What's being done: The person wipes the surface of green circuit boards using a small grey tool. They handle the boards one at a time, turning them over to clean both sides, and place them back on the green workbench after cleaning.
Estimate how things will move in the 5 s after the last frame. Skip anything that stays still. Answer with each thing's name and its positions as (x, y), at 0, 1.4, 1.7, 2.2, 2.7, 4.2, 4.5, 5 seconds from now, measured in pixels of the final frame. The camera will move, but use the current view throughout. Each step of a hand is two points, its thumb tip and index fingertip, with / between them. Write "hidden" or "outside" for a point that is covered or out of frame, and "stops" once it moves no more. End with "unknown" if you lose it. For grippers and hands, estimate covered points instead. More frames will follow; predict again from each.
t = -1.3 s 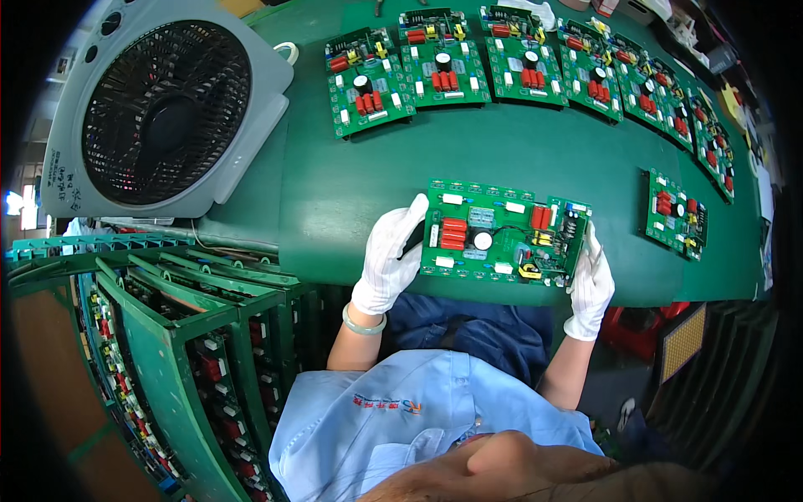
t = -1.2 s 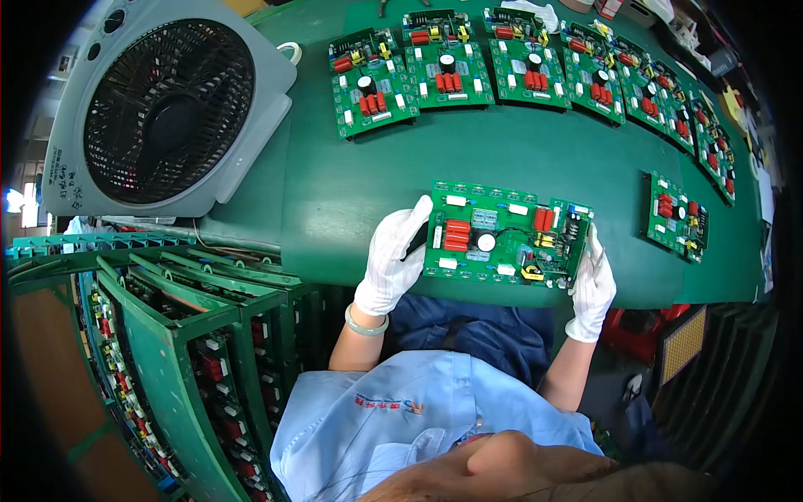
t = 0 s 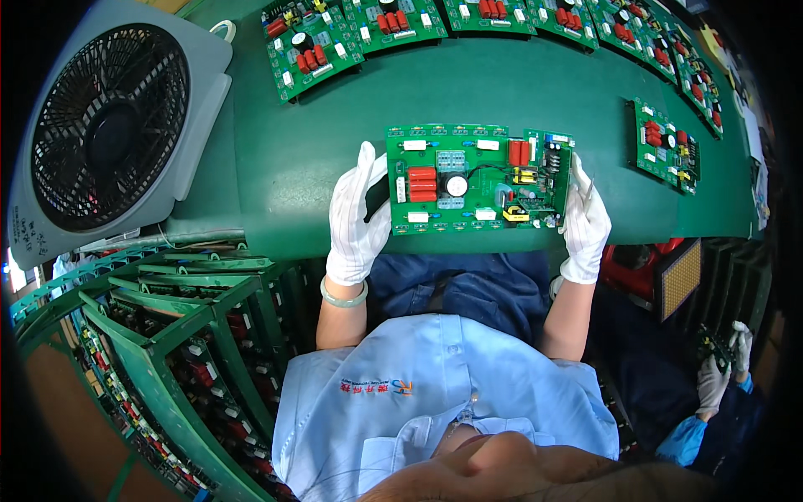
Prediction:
green circuit board: (479, 181) (478, 178) (492, 194) (512, 178) (513, 196) (511, 194) (535, 199) (541, 207)
small flat grey tool: (576, 179) (574, 180) (623, 201) (622, 245) (483, 258) (486, 294) (516, 264) (556, 219)
left hand: (396, 196)/(360, 147) (404, 197)/(363, 148) (412, 209)/(424, 188) (424, 187)/(446, 151) (426, 193)/(456, 178) (462, 222)/(463, 136) (489, 227)/(492, 184) (488, 243)/(490, 189)
right hand: (574, 190)/(576, 164) (573, 186)/(573, 163) (605, 191)/(586, 178) (597, 226)/(592, 209) (508, 256)/(501, 217) (477, 285)/(474, 242) (557, 255)/(560, 240) (554, 229)/(564, 213)

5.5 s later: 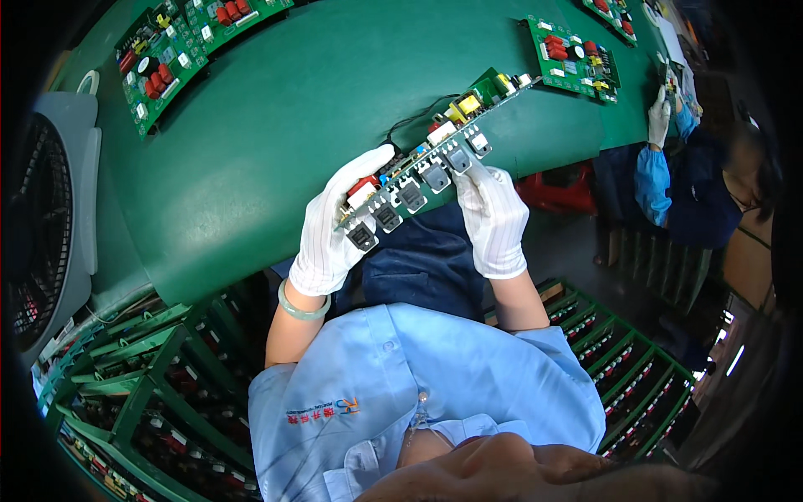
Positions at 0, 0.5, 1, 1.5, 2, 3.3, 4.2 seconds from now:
small flat grey tool: (462, 168) (464, 168) (462, 174) (461, 177) hidden (387, 230) (421, 217)
left hand: (383, 206)/(375, 154) (386, 202)/(379, 154) (391, 205)/(380, 154) (388, 210)/(382, 154) (368, 212)/(381, 153) (376, 216)/(390, 152) (375, 229)/(383, 150)
right hand: (465, 178)/(468, 157) (466, 177)/(469, 158) (464, 177)/(466, 158) (461, 180)/(463, 164) (530, 181)/(528, 203) (393, 246)/(403, 234) (410, 231)/(420, 220)

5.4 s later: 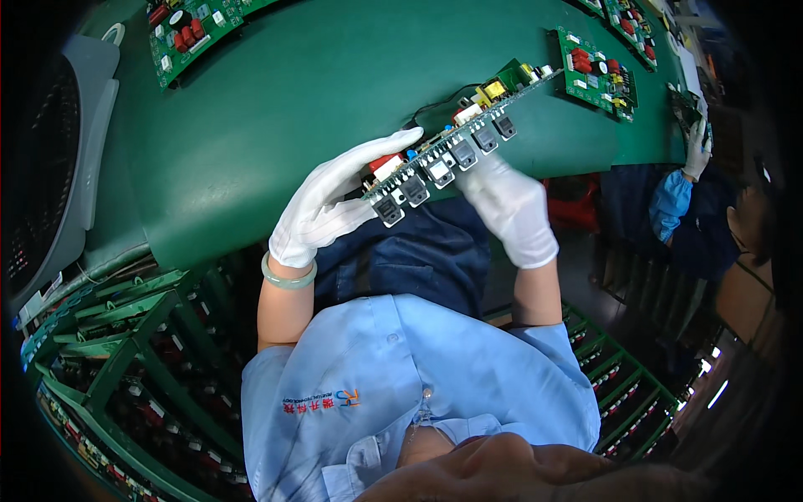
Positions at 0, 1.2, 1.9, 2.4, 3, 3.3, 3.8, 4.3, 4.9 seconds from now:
green circuit board: (460, 138) (439, 157) (380, 136) (374, 133) (374, 134) (377, 131) (375, 125) (382, 132) (383, 139)
small flat grey tool: hidden hidden (396, 270) (373, 244) (416, 242) (444, 220) (562, 177) (492, 153) (465, 163)
left hand: (383, 199)/(405, 131) (325, 159)/(249, 86) (307, 161)/(292, 98) (311, 150)/(293, 92) (307, 152)/(287, 95) (307, 146)/(287, 91) (293, 134)/(285, 103) (312, 158)/(289, 113) (322, 167)/(282, 118)
right hand: (471, 178)/(463, 160) (524, 204)/(519, 164) (392, 270)/(381, 204) (387, 230)/(369, 182) (427, 225)/(408, 176) (453, 208)/(440, 164) (577, 146)/(564, 119) (492, 180)/(506, 155) (475, 191)/(484, 175)

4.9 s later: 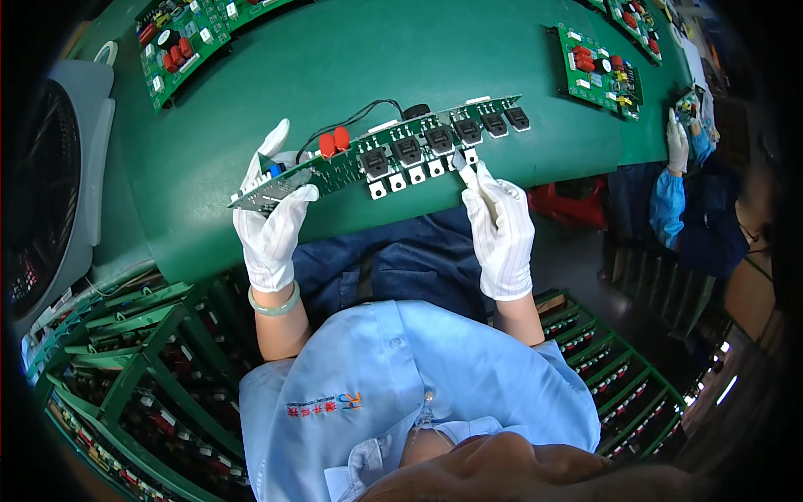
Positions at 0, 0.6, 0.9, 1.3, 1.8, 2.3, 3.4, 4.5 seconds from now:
green circuit board: (379, 152) (376, 150) (383, 156) (383, 143) (370, 146) (360, 158) stops
small flat grey tool: (465, 171) (480, 167) (505, 163) (550, 130) (536, 130) (534, 130) (532, 121) (530, 120)
left hand: (318, 184)/(277, 134) (319, 185)/(283, 133) (329, 189)/(291, 127) (325, 182)/(307, 150) (289, 149)/(287, 132) (228, 166)/(244, 143) (268, 174)/(251, 143) (225, 175)/(274, 145)
right hand: (476, 199)/(485, 182) (486, 193)/(498, 171) (506, 183)/(515, 161) (517, 126)/(514, 112) (494, 137)/(474, 116) (495, 138)/(476, 112) (493, 127)/(478, 106) (495, 125)/(479, 105)

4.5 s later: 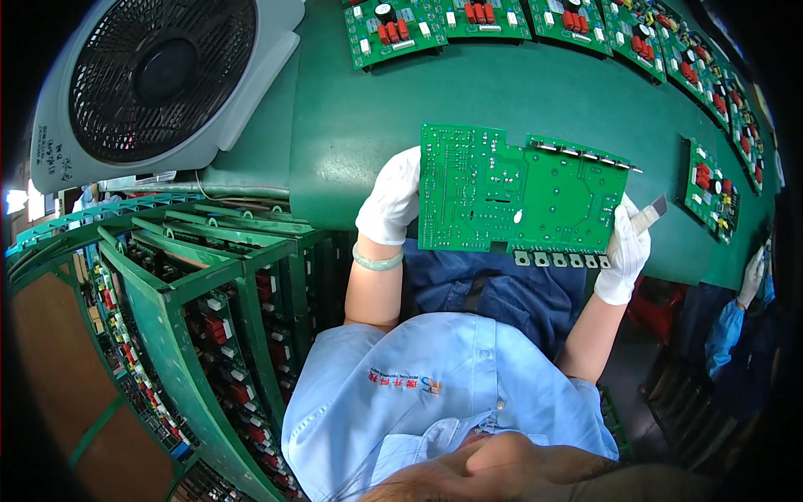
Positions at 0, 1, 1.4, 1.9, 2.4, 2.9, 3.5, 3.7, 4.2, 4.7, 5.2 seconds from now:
green circuit board: (519, 195) (520, 195) (520, 195) (521, 194) (513, 181) (504, 185) (502, 184) stops
small flat grey tool: (649, 216) (647, 213) (646, 214) (645, 214) (637, 207) (619, 201) (524, 167) (521, 163) (542, 159) (520, 160) (525, 157)
left hand: (418, 155)/(455, 151) (415, 167)/(452, 154) (419, 182)/(451, 149) (417, 167)/(453, 151) (414, 141)/(431, 124) (423, 155)/(428, 127) (433, 164)/(434, 125) (434, 164)/(434, 125) (435, 163)/(436, 122) (431, 159)/(432, 121) (429, 159)/(430, 121)
right hand: (622, 210)/(614, 188) (620, 209)/(613, 185) (619, 208)/(613, 186) (619, 209)/(611, 186) (606, 206)/(603, 187) (598, 203)/(597, 187) (531, 190)/(545, 167) (530, 189)/(544, 166) (541, 177)/(550, 165) (529, 183)/(538, 168) (536, 184)/(544, 169)

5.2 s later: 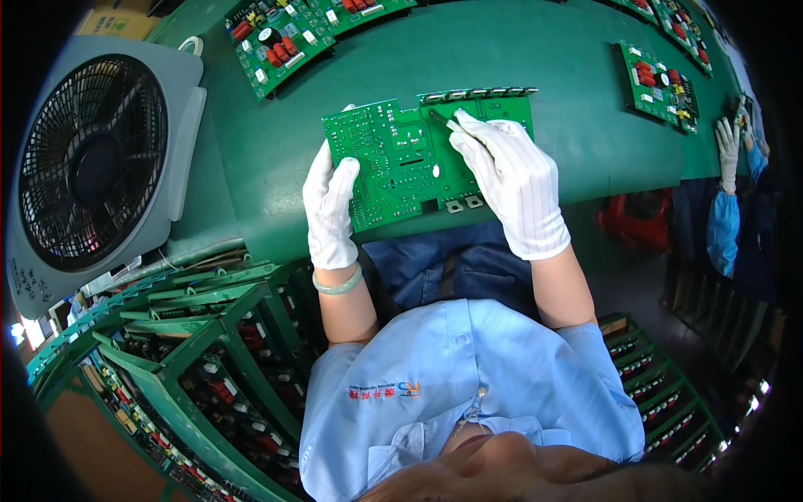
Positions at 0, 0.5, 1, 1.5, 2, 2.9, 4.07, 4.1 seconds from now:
small flat grey tool: (447, 122) (446, 122) (444, 120) (446, 118) (446, 117) hidden (527, 166) (508, 166)
right hand: (468, 144)/(470, 126) (461, 142)/(466, 123) (461, 138)/(464, 122) (460, 137)/(466, 119) (467, 137)/(469, 119) (577, 148)/(584, 123) (524, 145)/(516, 135) (505, 150)/(498, 144)

